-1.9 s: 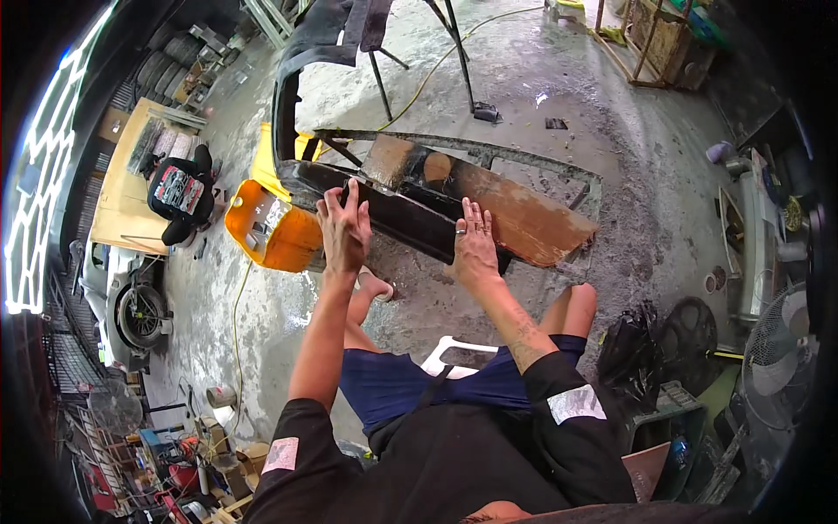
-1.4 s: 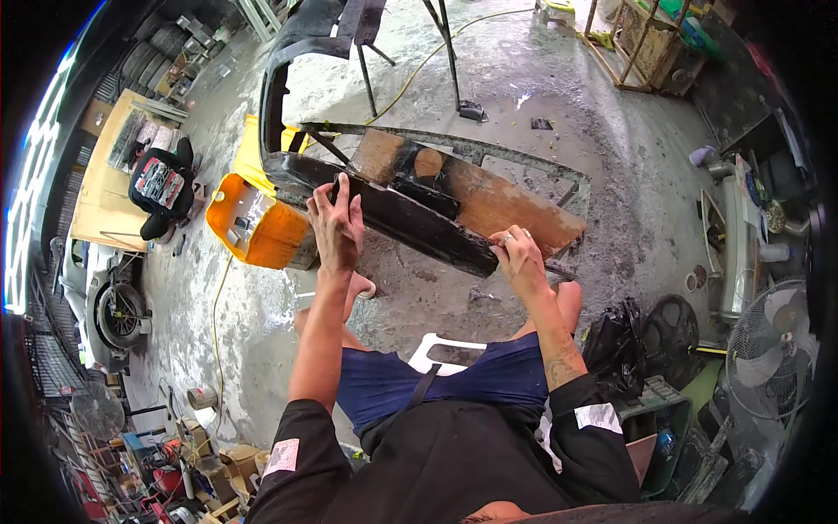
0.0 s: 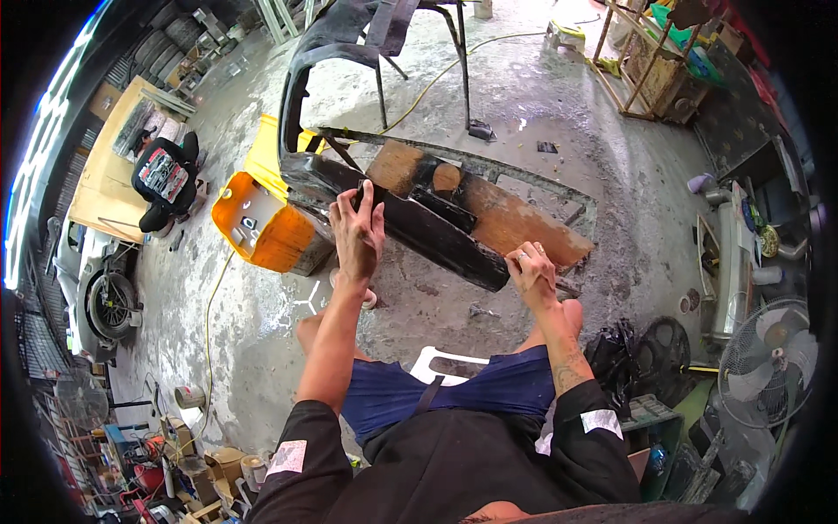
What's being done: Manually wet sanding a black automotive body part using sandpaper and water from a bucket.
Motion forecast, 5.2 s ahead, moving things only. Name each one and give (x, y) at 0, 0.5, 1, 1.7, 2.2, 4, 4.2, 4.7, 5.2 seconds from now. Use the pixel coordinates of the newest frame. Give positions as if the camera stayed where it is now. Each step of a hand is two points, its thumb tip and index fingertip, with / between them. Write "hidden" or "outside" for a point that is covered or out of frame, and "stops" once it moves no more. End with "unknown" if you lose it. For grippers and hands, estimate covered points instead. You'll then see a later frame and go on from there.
dark brown sanding block: (357, 202) (357, 201) (357, 200) hidden hidden hidden (416, 243) (392, 210) (367, 177)
black sandpaper sheet: (357, 199) (357, 200) (357, 199) hidden hidden hidden (416, 242) (392, 209) (367, 176)
left hand: (379, 206)/(368, 180) (379, 206)/(367, 182) (380, 207)/(367, 180) (391, 221)/(393, 196) (378, 201)/(371, 181) (368, 190)/(363, 168) (408, 243)/(406, 216) (406, 232)/(412, 206) (396, 206)/(394, 178)
right hand: (509, 260)/(511, 257) (521, 258)/(523, 258) (572, 247)/(580, 227) (442, 269)/(457, 224) (440, 270)/(458, 224) (448, 272)/(464, 227) (446, 272)/(459, 226) stops

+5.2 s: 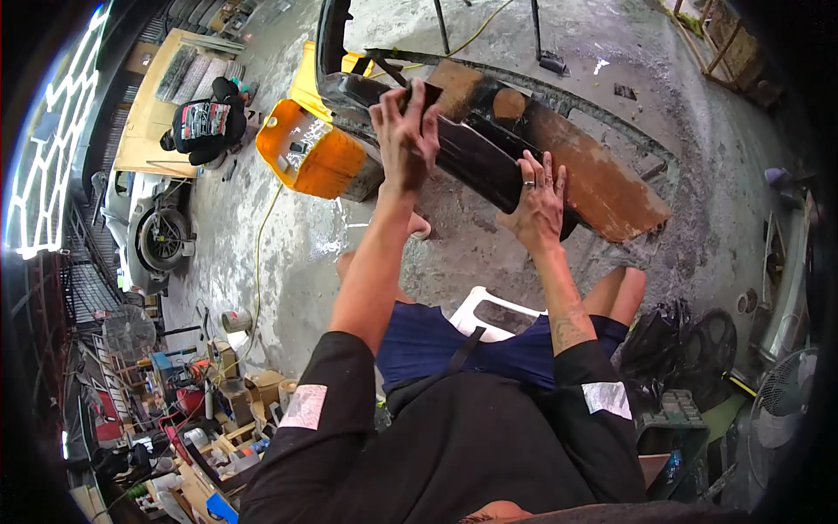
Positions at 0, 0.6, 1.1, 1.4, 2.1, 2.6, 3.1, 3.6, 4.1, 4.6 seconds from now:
dark brown sanding block: (411, 101) (482, 190) (480, 191) (478, 191) hidden hidden hidden (351, 80) (376, 201) (287, 163)
black sandpaper sheet: (411, 100) (482, 189) (480, 190) (478, 190) hidden hidden hidden (350, 79) (376, 195) (286, 161)
left hand: (447, 134)/(443, 102) (488, 205)/(495, 177) (466, 162)/(470, 130) (460, 190)/(464, 162) (435, 124)/(429, 94) (473, 173)/(475, 147) (423, 129)/(416, 106) (387, 100)/(379, 83) (360, 176)/(373, 163) (296, 140)/(297, 141)
right hand: (502, 211)/(520, 161) (508, 203)/(523, 161) (507, 206)/(525, 162) (500, 207)/(517, 159) (504, 213)/(524, 162) (504, 207)/(521, 163) (500, 211)/(522, 161) (501, 212)/(522, 161) (505, 209)/(521, 160) (524, 221)/(536, 170)

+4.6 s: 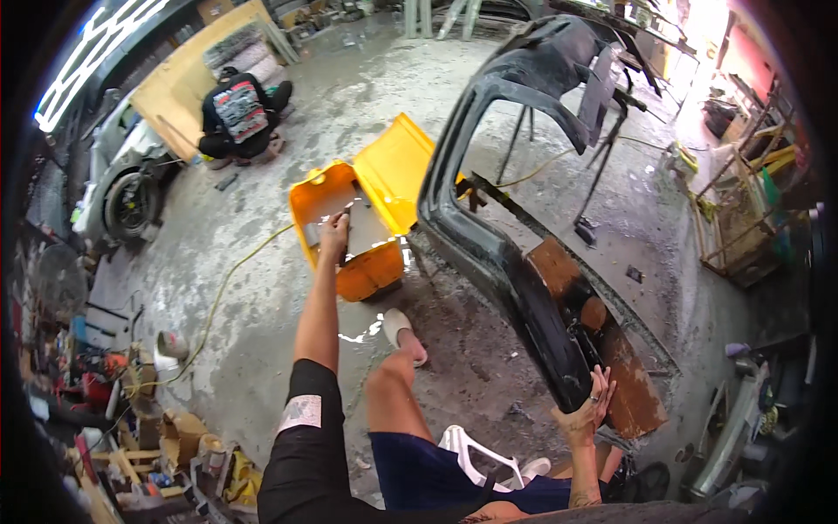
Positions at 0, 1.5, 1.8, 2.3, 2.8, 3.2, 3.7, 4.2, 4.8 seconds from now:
dark brown sanding block: (343, 236) hidden hidden hidden hidden hidden hidden hidden (536, 262)
black sandpaper sheet: (343, 233) hidden hidden hidden hidden hidden hidden hidden (537, 261)
left hand: (365, 218)/(363, 218) (548, 354)/(563, 327) (550, 364)/(562, 339) (551, 350)/(563, 324) (558, 360)/(570, 332) (556, 368)/(564, 340) (534, 326)/(551, 300) (540, 310)/(547, 275) (547, 300)/(555, 267)
right hand: (565, 408)/(599, 377) (548, 394)/(587, 363) (547, 393)/(589, 363) (548, 395)/(590, 363) (550, 390)/(589, 365) (548, 395)/(590, 364) (553, 396)/(592, 366) (549, 394)/(589, 364) (547, 392)/(589, 362)

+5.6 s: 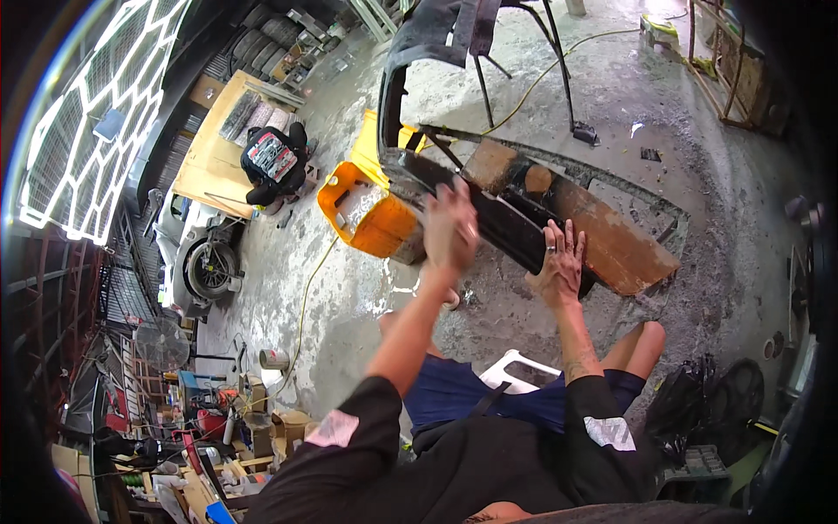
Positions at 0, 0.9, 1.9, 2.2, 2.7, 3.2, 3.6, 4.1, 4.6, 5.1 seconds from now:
dark brown sanding block: hidden hidden hidden hidden (405, 176) (483, 309) (495, 304) (490, 305) (494, 314) (497, 337)
black sandpaper sheet: hidden hidden hidden hidden (405, 173) (480, 301) (494, 296) (518, 297) (495, 325) (500, 325)
left hand: (468, 210)/(459, 181) (472, 229)/(479, 203) (497, 240)/(501, 205) (494, 226)/(492, 191) (407, 175)/(396, 159) (466, 296)/(482, 287) (479, 293)/(494, 283) (477, 292)/(497, 289) (489, 313)/(499, 304) (485, 317)/(500, 313)
right hand: (529, 272)/(545, 227) (530, 273)/(548, 226) (528, 272)/(544, 227) (529, 272)/(547, 227) (533, 278)/(553, 230) (520, 287)/(537, 243) (504, 307)/(512, 309) (520, 315)/(528, 315) (510, 321)/(520, 319) (517, 322)/(516, 326)

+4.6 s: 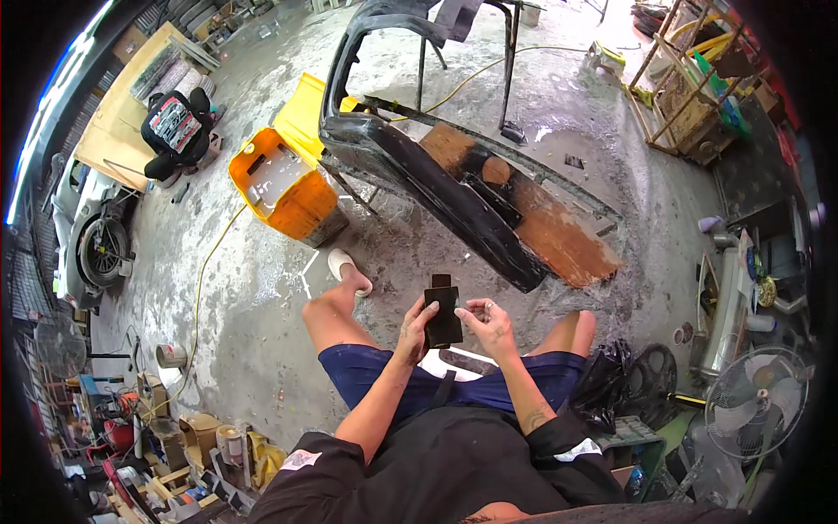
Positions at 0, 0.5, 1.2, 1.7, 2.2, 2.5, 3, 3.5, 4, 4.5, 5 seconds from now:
dark brown sanding block: (441, 304) (444, 328) (442, 327) (446, 318) (434, 316) (437, 323) (438, 336) (444, 333) (436, 325) (436, 316) (423, 313)
black sandpaper sheet: (443, 316) (447, 315) (447, 311) (460, 328) (455, 320) (455, 316) (455, 322) (466, 297) (462, 310) (495, 296) (487, 296)
left hand: (437, 303)/(444, 293) (433, 308)/(445, 303) (429, 301)/(450, 307) (444, 322)/(438, 302) (420, 308)/(422, 296) (443, 310)/(446, 298) (440, 310)/(455, 308) (436, 307)/(452, 301) (428, 302)/(447, 296) (442, 302)/(437, 280) (407, 294)/(433, 287)
right hand: (460, 311)/(466, 309) (466, 312)/(463, 316) (465, 310)/(462, 313) (469, 315)/(476, 305) (473, 309)/(476, 301) (473, 306)/(478, 296) (469, 311)/(476, 293) (483, 301)/(488, 295) (483, 305)/(483, 303) (507, 310)/(508, 295) (499, 311)/(504, 294)

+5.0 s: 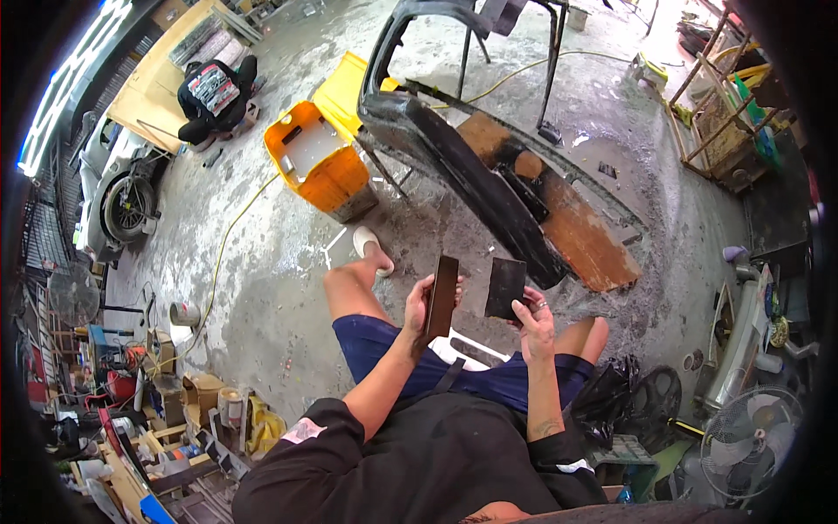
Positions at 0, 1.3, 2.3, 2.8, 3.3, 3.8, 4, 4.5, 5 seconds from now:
dark brown sanding block: (441, 296) (458, 294) (465, 316) (466, 324) (468, 319) (446, 216) (441, 160) (416, 118) (454, 190)
black sandpaper sheet: (505, 288) (502, 297) (482, 305) (474, 306) (471, 306) (448, 213) (441, 157) (417, 115) (455, 187)
left hand: (428, 276)/(454, 272) (462, 296)/(457, 268) (473, 295)/(481, 280) (457, 287)/(478, 288) (458, 284)/(483, 278) (457, 224)/(448, 189) (463, 179)/(462, 142) (441, 142)/(442, 114) (465, 194)/(471, 167)
right hand: (516, 304)/(523, 289) (501, 314)/(503, 304) (498, 299)/(497, 303) (489, 302)/(490, 308) (487, 297)/(496, 283) (492, 253)/(534, 210) (484, 245)/(530, 194) (492, 249)/(520, 210) (495, 250)/(522, 211)

